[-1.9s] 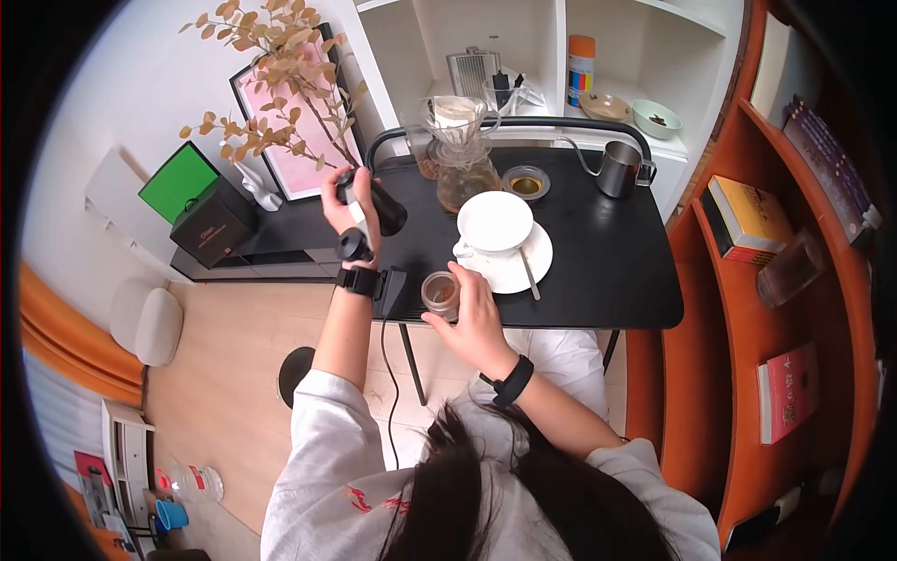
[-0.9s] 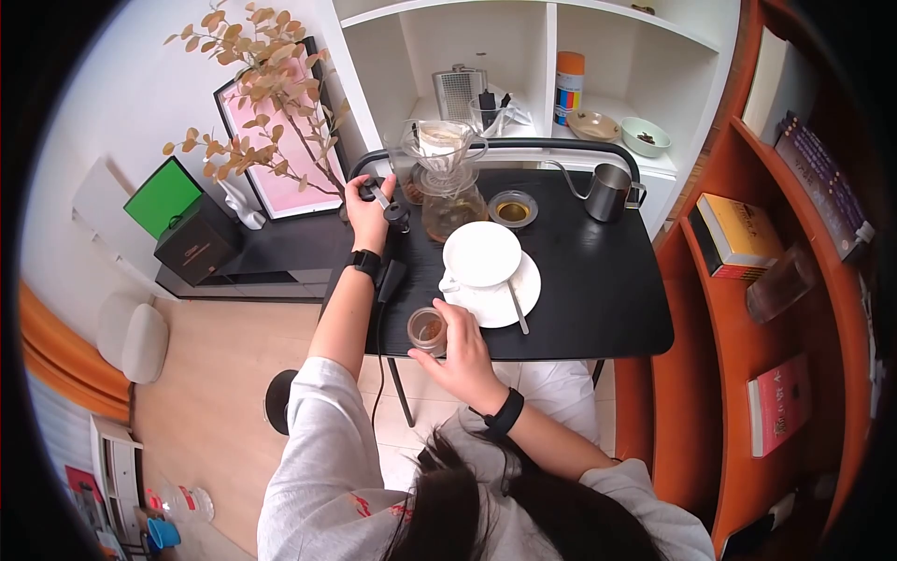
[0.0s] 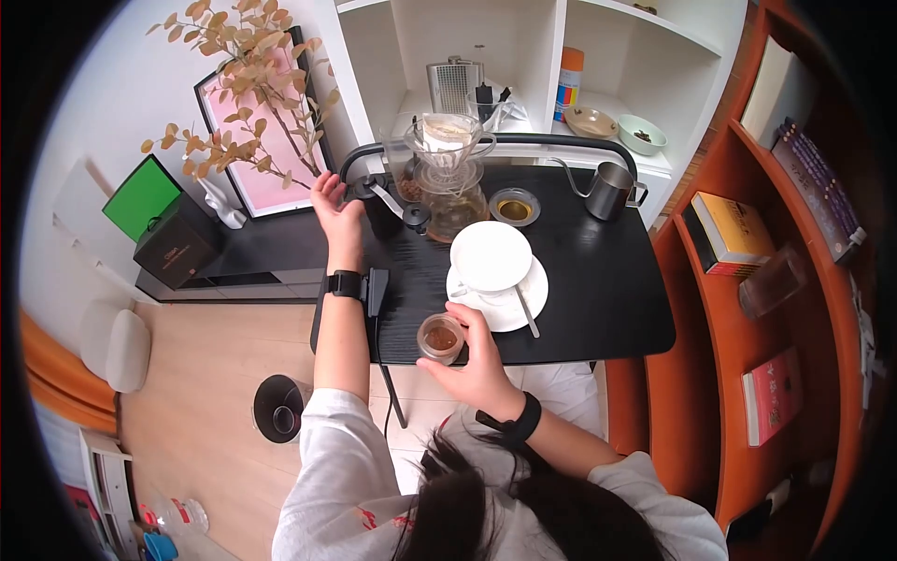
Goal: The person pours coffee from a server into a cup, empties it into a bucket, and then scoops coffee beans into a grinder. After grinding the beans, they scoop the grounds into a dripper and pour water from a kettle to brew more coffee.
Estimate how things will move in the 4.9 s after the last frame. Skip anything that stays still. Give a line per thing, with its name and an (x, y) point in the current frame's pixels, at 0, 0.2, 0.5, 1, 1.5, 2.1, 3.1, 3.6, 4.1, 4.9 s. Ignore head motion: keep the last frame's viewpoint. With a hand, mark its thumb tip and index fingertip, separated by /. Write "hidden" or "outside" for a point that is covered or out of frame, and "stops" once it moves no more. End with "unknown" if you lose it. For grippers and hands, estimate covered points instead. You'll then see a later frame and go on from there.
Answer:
small glass grounds jar: (440, 338) (440, 344) (439, 268) (416, 220) (413, 261) (431, 260) (442, 268) (440, 262) (441, 259) (439, 255)
metal spoon: (527, 311) (527, 311) (527, 311) (527, 311) (527, 311) (524, 310) (590, 238) (435, 255) (443, 254) (452, 232)
left hand: (358, 203)/(328, 174) (332, 197)/(317, 191) (366, 204)/(374, 198) (397, 256)/(436, 205) (374, 299)/(442, 251) (399, 295)/(458, 247) (416, 305)/(460, 242) (419, 301)/(458, 240) (421, 300)/(459, 237) (417, 292)/(458, 235)
right hand: (425, 362)/(450, 305) (427, 380)/(442, 298) (433, 315)/(424, 216) (417, 255)/(402, 175) (574, 215)/(565, 189) (541, 326)/(526, 315) (642, 259)/(640, 247) (469, 273)/(461, 274) (480, 276)/(470, 278) (499, 259)/(503, 263)

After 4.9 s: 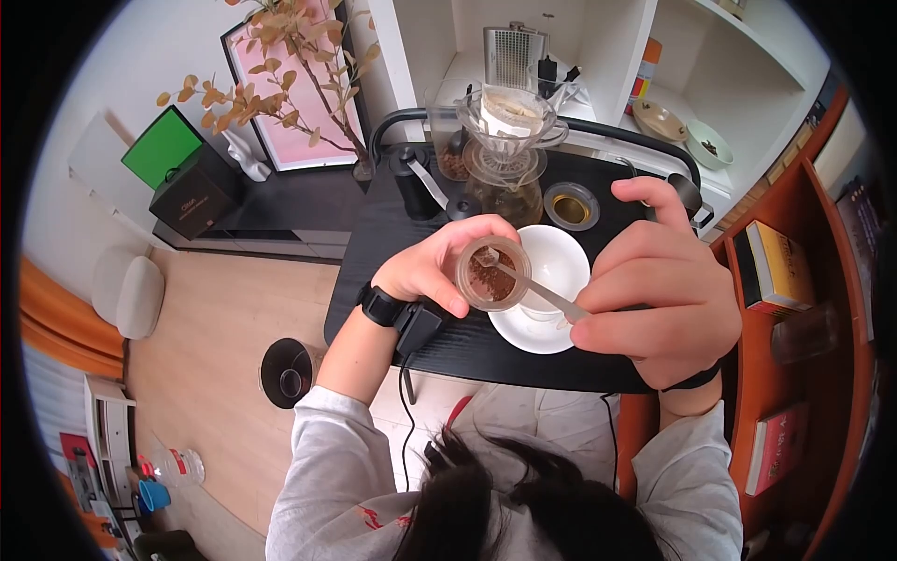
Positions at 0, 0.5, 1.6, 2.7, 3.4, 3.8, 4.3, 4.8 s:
small glass grounds jar: (492, 272) hidden hidden (497, 272) (497, 278) (492, 275) (332, 226) (335, 183)
metal spoon: (535, 288) (570, 279) (585, 114) (625, 276) (563, 326) (550, 339) stops
right hand: (588, 330)/(591, 336) (644, 305)/(650, 327) (633, 113)/(629, 126) (644, 320)/(642, 310) (564, 352)/(562, 334) (561, 372)/(564, 348) (431, 195)/(435, 165) (397, 189)/(402, 157)

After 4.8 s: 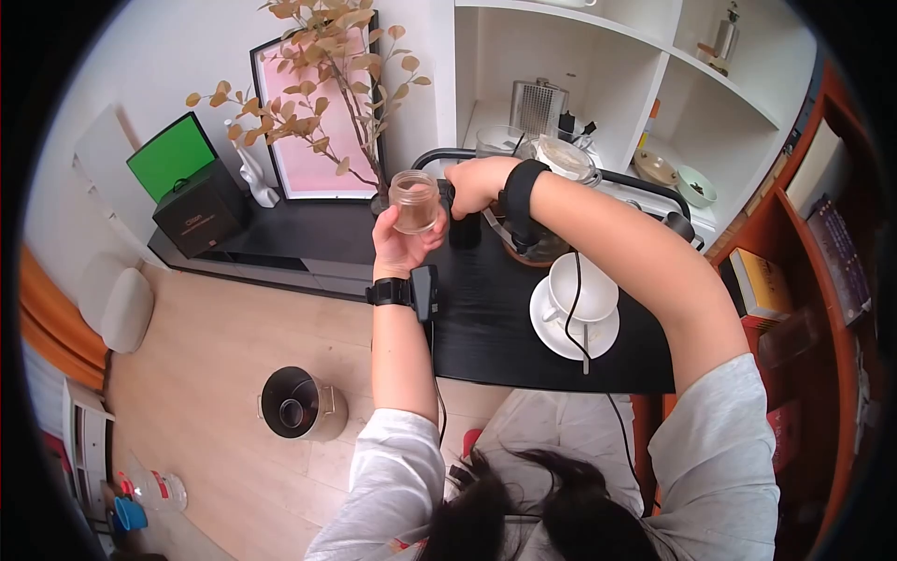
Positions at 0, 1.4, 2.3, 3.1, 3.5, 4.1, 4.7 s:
black hand coffee grinder with crank: (462, 217) (559, 167) (578, 200) (584, 220) (551, 259) (493, 317) (489, 319)
small glass grounds jar: (413, 202) (508, 220) (518, 236) (516, 243) hidden hidden hidden
left hand: (384, 205)/(437, 195) (530, 244)/(508, 195) (543, 258)/(526, 209) (537, 275)/(538, 228) (534, 320)/(515, 279) (499, 361)/(485, 339) (500, 354)/(480, 323)
right hand: (462, 216)/(462, 189) (596, 160)/(569, 117) (610, 197)/(603, 159) (618, 215)/(620, 180) (550, 235)/(581, 212) (483, 320)/(484, 276) (461, 292)/(472, 275)

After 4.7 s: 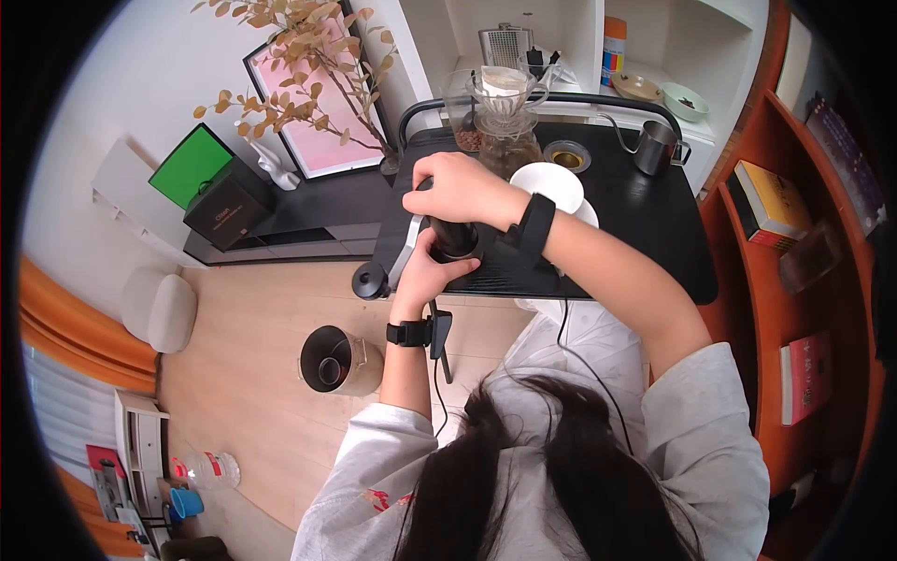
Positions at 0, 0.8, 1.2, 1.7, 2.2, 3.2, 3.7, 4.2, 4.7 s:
black hand coffee grinder with crank: (450, 227) (453, 216) (447, 220) (448, 220) (445, 224) (454, 214) (456, 204) (446, 160) (450, 151)
small glass grounds jar: hidden hidden hidden hidden hidden hidden (483, 241) (468, 192) (470, 182)
left hand: (474, 264)/(457, 240) (470, 265)/(461, 238) (471, 262)/(460, 238) (468, 263)/(459, 236) (468, 256)/(456, 235) (491, 236)/(456, 218) (426, 157)/(455, 160) (415, 126)/(437, 126) (419, 120)/(455, 126)
right hand: (411, 201)/(426, 190) (448, 243)/(457, 186) (451, 258)/(469, 193) (458, 250)/(467, 186) (447, 258)/(458, 202) (633, 141)/(626, 136) (679, 137)/(676, 140) (674, 133)/(661, 143) (676, 132)/(660, 127)

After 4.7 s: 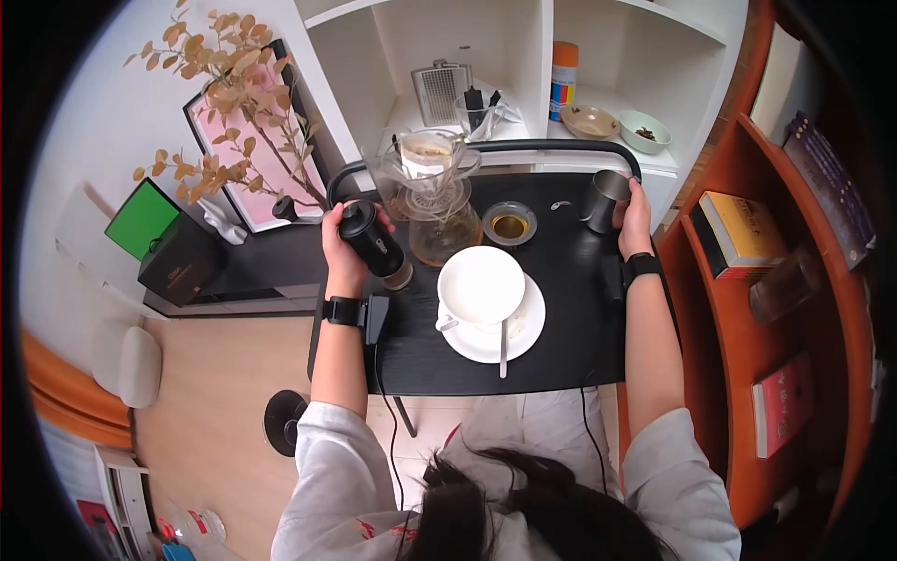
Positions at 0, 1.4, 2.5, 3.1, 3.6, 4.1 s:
steel gooseneck kettle: (607, 202) (541, 108) (517, 103) (513, 95) (512, 100) (544, 116)
right hand: (635, 179)/(617, 173) (569, 68)/(573, 79) (515, 87)/(536, 58) (508, 88)/(538, 51) (518, 87)/(541, 53) (576, 78)/(559, 72)

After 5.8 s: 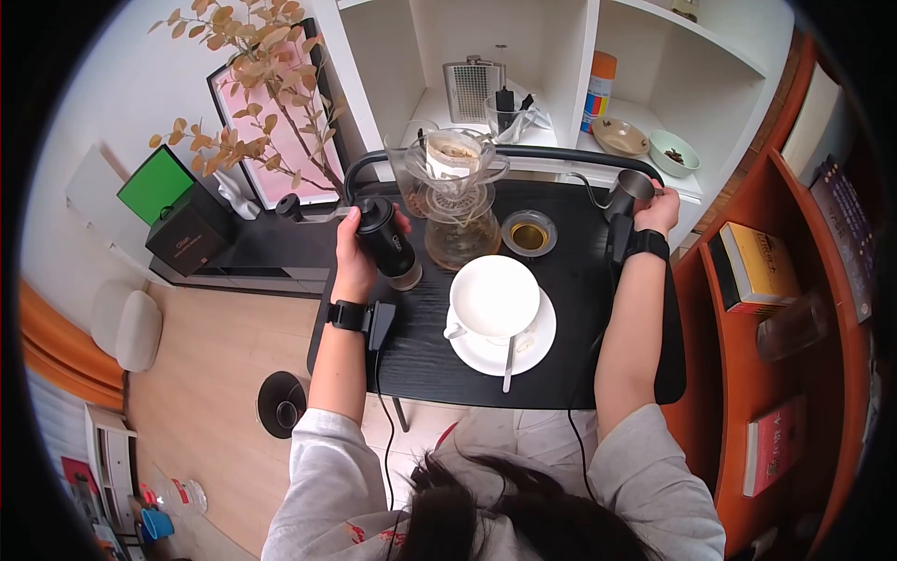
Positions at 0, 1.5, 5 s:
clear dripper with paper filter: (454, 161) (454, 161) (536, 204)
right hand: (665, 187)/(656, 178) (685, 151)/(682, 144) (568, 189)/(569, 201)

